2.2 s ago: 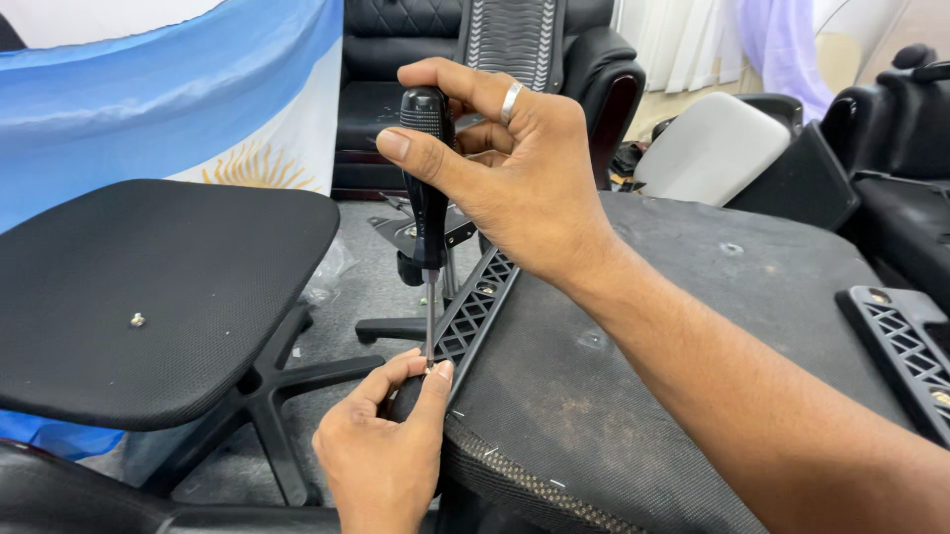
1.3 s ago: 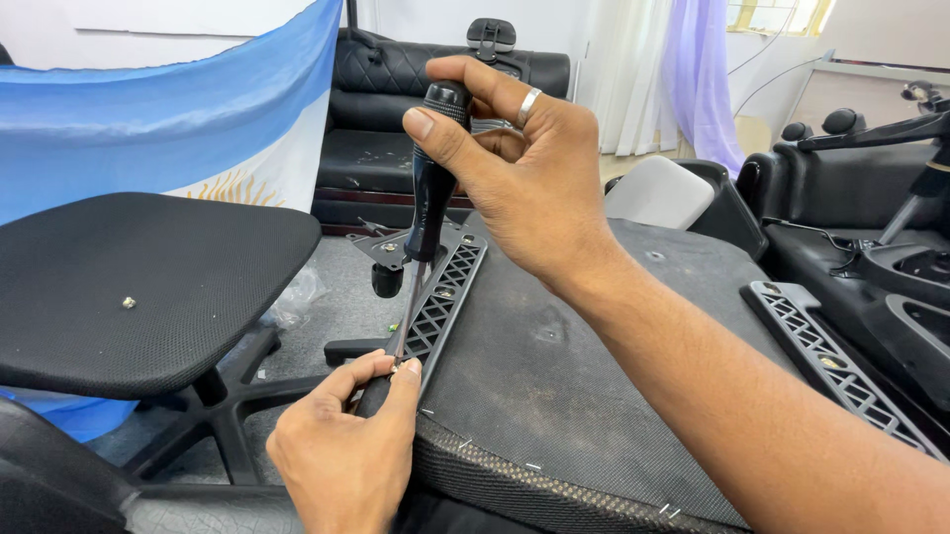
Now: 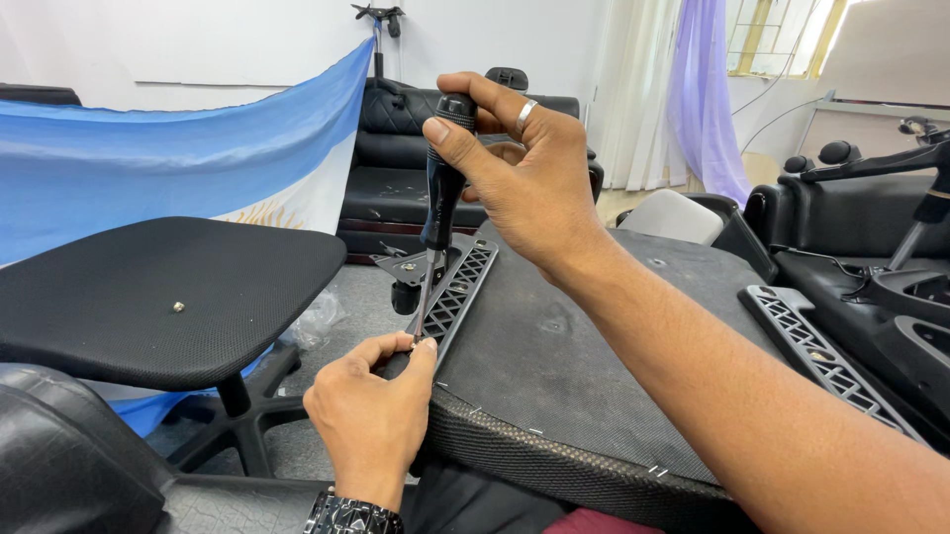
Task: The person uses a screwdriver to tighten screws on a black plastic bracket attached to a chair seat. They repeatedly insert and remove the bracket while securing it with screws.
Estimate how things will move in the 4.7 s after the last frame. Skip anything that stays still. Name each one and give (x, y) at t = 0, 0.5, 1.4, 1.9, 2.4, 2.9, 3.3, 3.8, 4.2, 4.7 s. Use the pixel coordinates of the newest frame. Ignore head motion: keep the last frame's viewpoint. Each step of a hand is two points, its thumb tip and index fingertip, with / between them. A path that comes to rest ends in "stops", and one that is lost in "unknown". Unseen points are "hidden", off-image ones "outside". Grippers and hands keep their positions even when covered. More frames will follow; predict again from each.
small metal screw: (416, 344) (422, 338) (428, 328) stops
left hand: (425, 342)/(404, 341) (431, 331)/(408, 331) (437, 324)/(417, 324) stops
right hand: (432, 132)/(444, 83) (427, 139)/(437, 94) (416, 134)/(436, 96) (421, 117)/(432, 83) (430, 128)/(440, 86) (419, 118)/(415, 65) (429, 112)/(430, 66) (446, 105)/(435, 71) (457, 117)/(448, 84) (444, 110)/(448, 95)

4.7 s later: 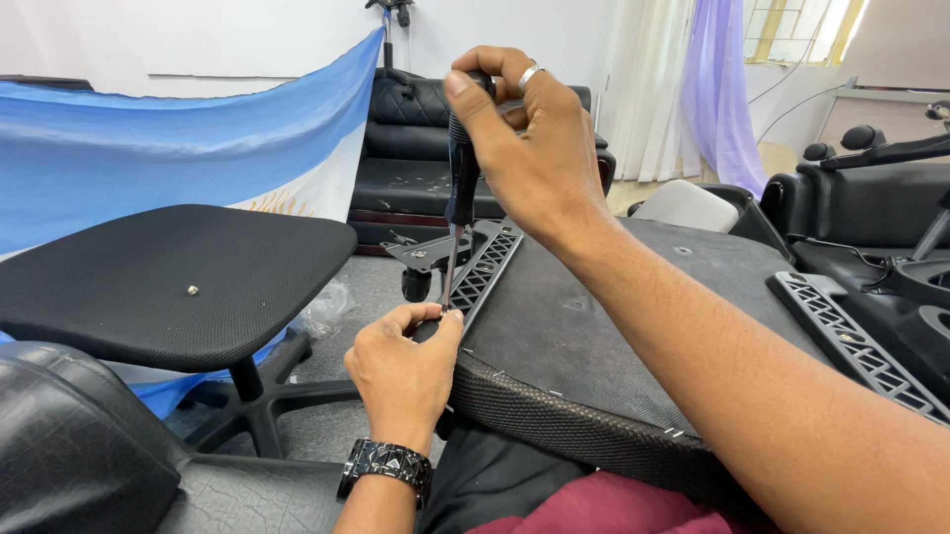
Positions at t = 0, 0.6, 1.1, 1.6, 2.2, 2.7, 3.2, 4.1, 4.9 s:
black-handled screwdriver: (462, 194) (462, 193) (451, 189) (447, 195) (507, 176) (556, 282) (598, 330) (735, 333) outside
black chair seat with lattice brackets: (634, 326) (634, 326) (634, 326) (634, 326) (634, 326) (634, 326) (634, 326) (655, 345) (709, 312)
small metal screw: (444, 313) (441, 313) (440, 312) (440, 315) hidden hidden (503, 285) (640, 259) outside
left hand: (453, 313)/(433, 311) (449, 314)/(431, 312) (449, 311)/(429, 309) (451, 311)/(430, 309) (457, 310)/(432, 321) (429, 299)/(420, 293) (509, 304)/(464, 238) (638, 364)/(601, 346) outside/(945, 352)
right hand: (461, 95)/(464, 81) (452, 105)/(468, 72) (437, 93)/(447, 41) (442, 113)/(431, 55) (548, 105)/(569, 63) (578, 244)/(570, 259) (518, 268)/(509, 285) (634, 236)/(655, 280) outside

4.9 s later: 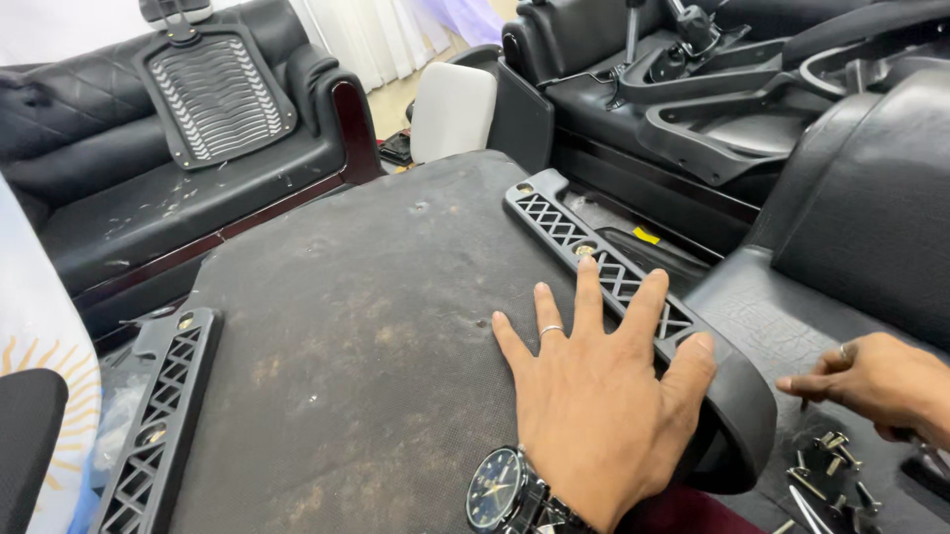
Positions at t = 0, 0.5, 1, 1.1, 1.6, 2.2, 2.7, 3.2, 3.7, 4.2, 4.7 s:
black-handled screwdriver: (769, 420) (890, 426) (638, 269) (548, 246) (389, 321) (350, 326) (220, 389) (177, 410) (169, 411) (140, 421) (118, 426)
black chair seat with lattice brackets: (401, 356) (408, 356) (294, 401) (250, 413) (195, 432) (256, 427) (182, 477) (159, 492) (157, 490) stops
left hand: (708, 353)/(651, 272) (728, 371)/(661, 287) (544, 397)/(498, 349) (478, 413)/(436, 372) (78, 425)/(31, 405) outside outside outside outside outside outside
right hand: (784, 387)/(828, 396) (758, 347)/(797, 353) (527, 223)/(537, 230) (448, 205)/(445, 199) (321, 274)/(329, 253) (272, 296)/(283, 291) (134, 353)/(140, 375) (109, 363)/(124, 385) (107, 361)/(119, 388) (100, 356)/(113, 384) (97, 348)/(110, 373)

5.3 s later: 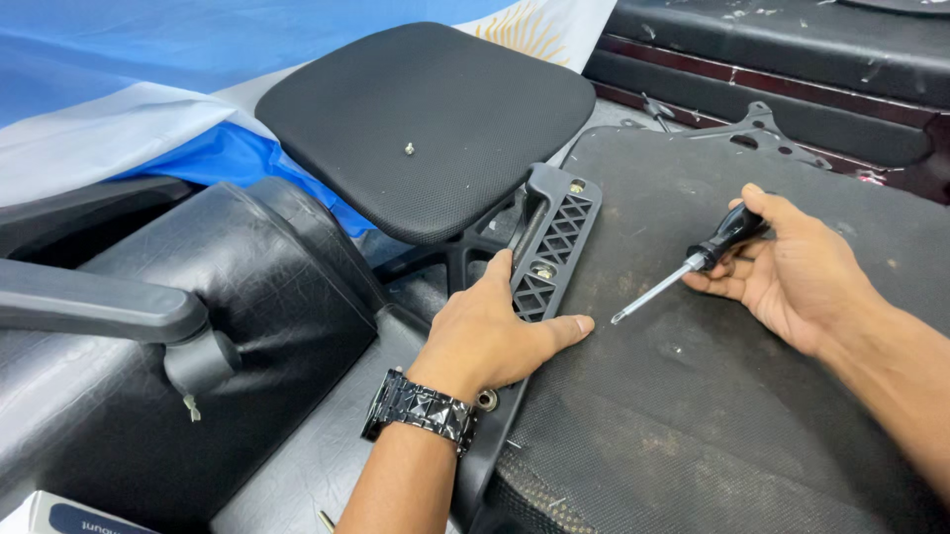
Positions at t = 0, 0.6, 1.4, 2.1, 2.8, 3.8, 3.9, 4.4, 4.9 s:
black-handled screwdriver: (698, 260) (703, 260) (712, 223) (678, 175) (612, 152) (594, 136) (597, 140) (593, 137) (608, 149)
left hand: (587, 330)/(504, 251) (586, 327)/(503, 255) (585, 344)/(520, 242) (579, 340)/(513, 249) (580, 341)/(515, 249) (587, 341)/(513, 244) (588, 341)/(515, 246) (590, 340)/(520, 244) (593, 224)/(601, 217)
right hand: (753, 190)/(736, 224) (756, 188)/(734, 214) (794, 147)/(805, 149) (706, 107)/(801, 50) (599, 101)/(707, 6) (583, 38)/outside (583, 45)/outside (598, 38)/(612, 20) (619, 52)/(646, 57)

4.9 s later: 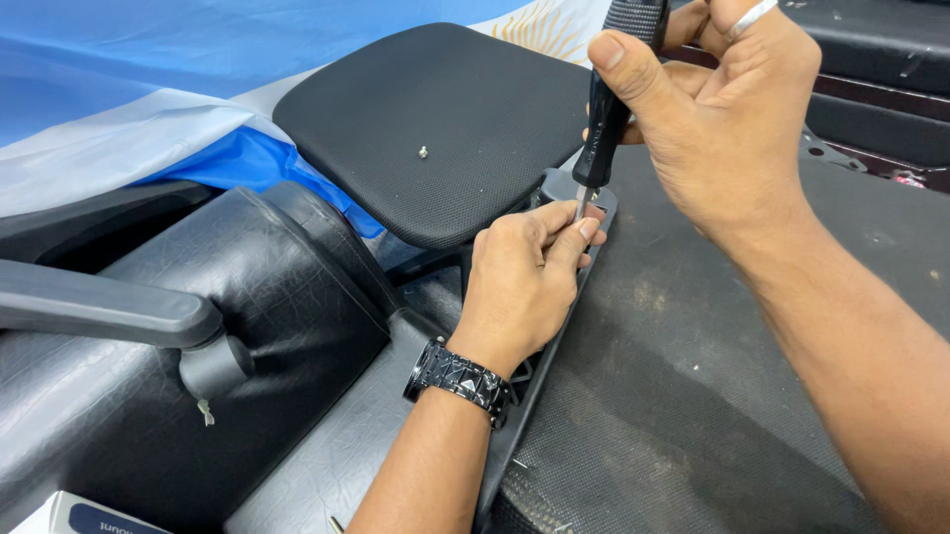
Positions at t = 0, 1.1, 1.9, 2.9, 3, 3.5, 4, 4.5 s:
black-handled screwdriver: (600, 145) (620, 139) (625, 151) (612, 157) (610, 157) (610, 151) (610, 157) (594, 153)
left hand: (590, 221)/(599, 214) (601, 240)/(606, 217) (605, 240)/(608, 221) (616, 238)/(604, 217) (616, 236)/(604, 217) (601, 221)/(601, 216) (607, 228)/(605, 224) (593, 235)/(590, 224)
right hand: (607, 47)/(638, 50) (598, 44)/outside (598, 66)/outside (587, 72)/outside (585, 72)/outside outside/(604, 12) outside/(609, 33) outside/(610, 36)

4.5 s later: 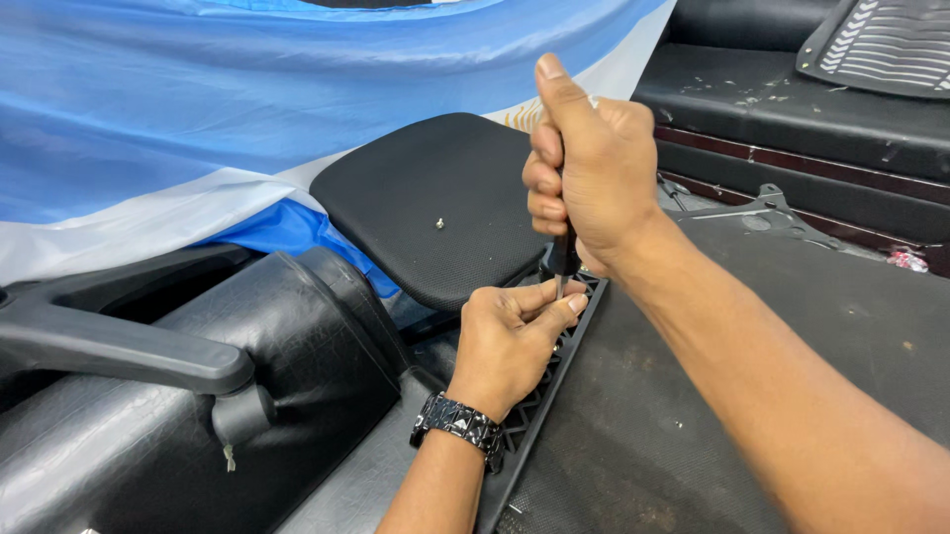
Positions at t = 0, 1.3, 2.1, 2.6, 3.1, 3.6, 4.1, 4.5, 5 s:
right hand: (555, 57)/(570, 157) (511, 76)/(530, 154) (513, 143)/(556, 126) (515, 163)/(540, 118) (536, 158)/(531, 114) (536, 148)/(534, 115) (524, 149)/(524, 117) (543, 137)/(529, 118) (576, 126)/(541, 110)

